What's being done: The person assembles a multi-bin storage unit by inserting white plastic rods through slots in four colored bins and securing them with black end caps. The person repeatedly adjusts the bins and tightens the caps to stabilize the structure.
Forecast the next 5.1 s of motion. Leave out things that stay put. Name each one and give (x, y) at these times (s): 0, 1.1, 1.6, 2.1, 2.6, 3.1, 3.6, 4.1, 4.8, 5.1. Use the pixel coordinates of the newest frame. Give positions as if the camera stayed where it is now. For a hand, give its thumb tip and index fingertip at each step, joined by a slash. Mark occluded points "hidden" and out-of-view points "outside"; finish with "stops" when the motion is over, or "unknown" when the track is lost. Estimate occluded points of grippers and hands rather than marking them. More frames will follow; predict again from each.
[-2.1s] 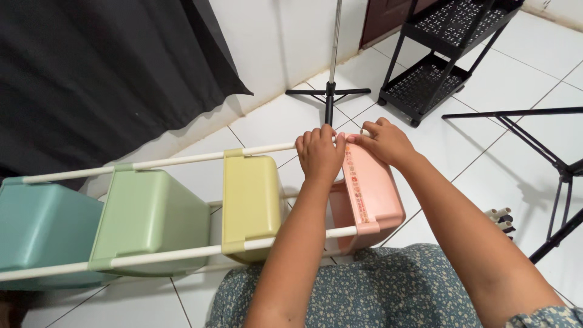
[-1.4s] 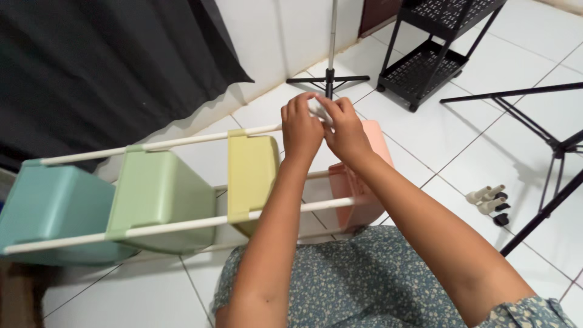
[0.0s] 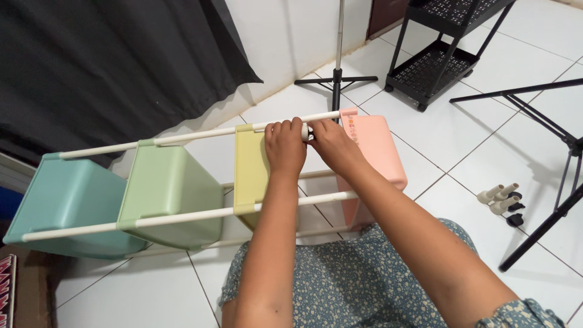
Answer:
left hand: (298, 137)/(299, 128) (307, 146)/(305, 134) (303, 143)/(303, 129) (300, 140)/(304, 130) (301, 138)/(304, 131) (299, 138)/(304, 129) (303, 141)/(306, 131) (304, 140)/(307, 130) (301, 139)/(302, 131) (297, 138)/(300, 126)
right hand: (309, 142)/(311, 126) (319, 143)/(318, 134) (311, 147)/(316, 135) (305, 142)/(317, 135) (308, 145)/(318, 138) (307, 145)/(317, 141) (306, 143)/(319, 143) (306, 142)/(320, 145) (305, 143)/(317, 142) (305, 144)/(313, 137)

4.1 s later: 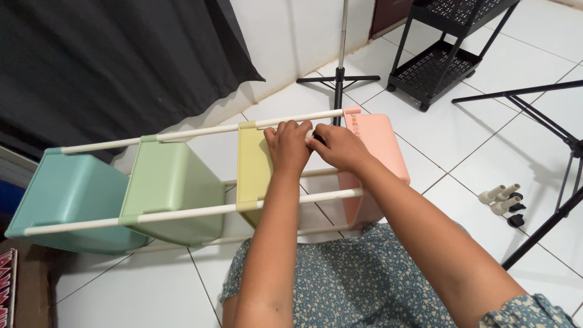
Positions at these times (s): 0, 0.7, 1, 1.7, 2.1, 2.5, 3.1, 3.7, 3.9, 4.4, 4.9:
left hand: (306, 139)/(309, 129) (303, 137)/(304, 129) (298, 137)/(301, 124) (299, 139)/(300, 120) (300, 140)/(302, 128) (301, 141)/(304, 129) (304, 142)/(308, 131) (306, 141)/(309, 131) (303, 139)/(305, 131) (301, 140)/(304, 125) (298, 137)/(301, 128)
right hand: (308, 141)/(322, 144) (307, 141)/(319, 141) (307, 142)/(315, 136) (307, 144)/(314, 133) (308, 145)/(314, 134) (308, 145)/(318, 137) (309, 149)/(320, 143) (310, 149)/(321, 145) (309, 147)/(320, 142) (313, 142)/(316, 133) (315, 136)/(315, 126)

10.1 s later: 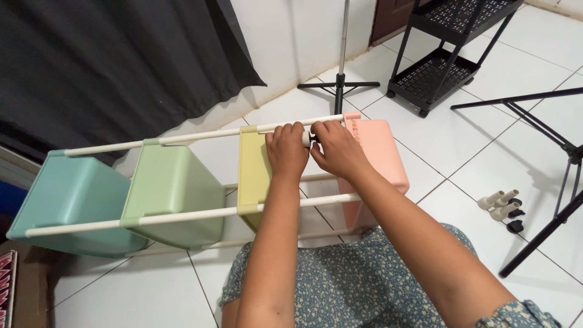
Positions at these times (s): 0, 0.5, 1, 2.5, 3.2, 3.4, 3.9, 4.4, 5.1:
left hand: (298, 144)/(300, 134) (301, 145)/(304, 136) (310, 141)/(311, 126) (301, 142)/(301, 136) (303, 141)/(302, 136) (304, 141)/(303, 135) (304, 141)/(305, 133) (306, 143)/(306, 135) (309, 141)/(308, 132)
right hand: (316, 144)/(316, 135) (307, 148)/(317, 142) (311, 140)/(321, 139) (307, 146)/(319, 144) (309, 145)/(321, 146) (309, 144)/(322, 146) (308, 144)/(322, 148) stops

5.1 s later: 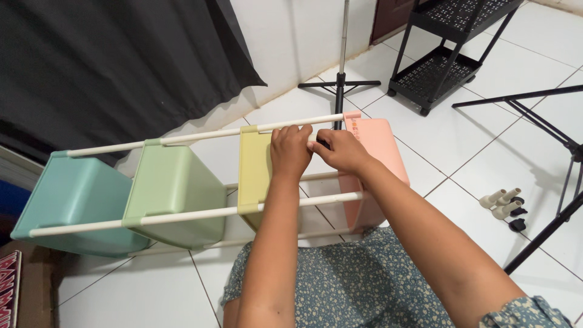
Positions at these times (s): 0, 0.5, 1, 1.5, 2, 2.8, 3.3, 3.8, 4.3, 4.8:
right hand: (309, 145)/(326, 150) (311, 143)/(324, 148) (310, 144)/(325, 148) (309, 145)/(326, 150) (309, 145)/(325, 150) (309, 144)/(325, 148) (315, 138)/(319, 136) stops

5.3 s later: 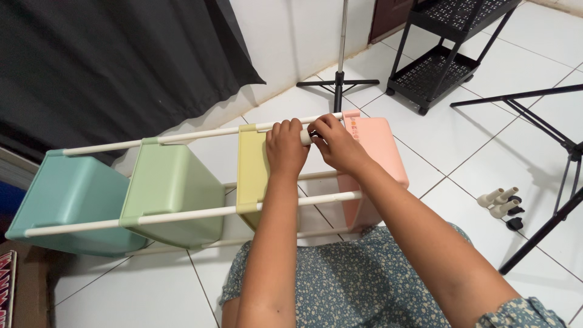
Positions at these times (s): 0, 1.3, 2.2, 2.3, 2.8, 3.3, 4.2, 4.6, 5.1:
left hand: (303, 140)/(299, 131) (301, 142)/(306, 130) (307, 141)/(311, 131) (308, 140)/(312, 131) (310, 138)/(313, 132) (308, 135)/(314, 124) (302, 144)/(302, 124) (303, 144)/(304, 132) (306, 144)/(309, 131)
right hand: (316, 141)/(311, 131) (309, 145)/(317, 139) (310, 143)/(315, 142) (309, 144)/(315, 141) (310, 144)/(311, 142) (311, 148)/(323, 146) (306, 148)/(314, 142) (308, 148)/(315, 142) (308, 146)/(320, 147)

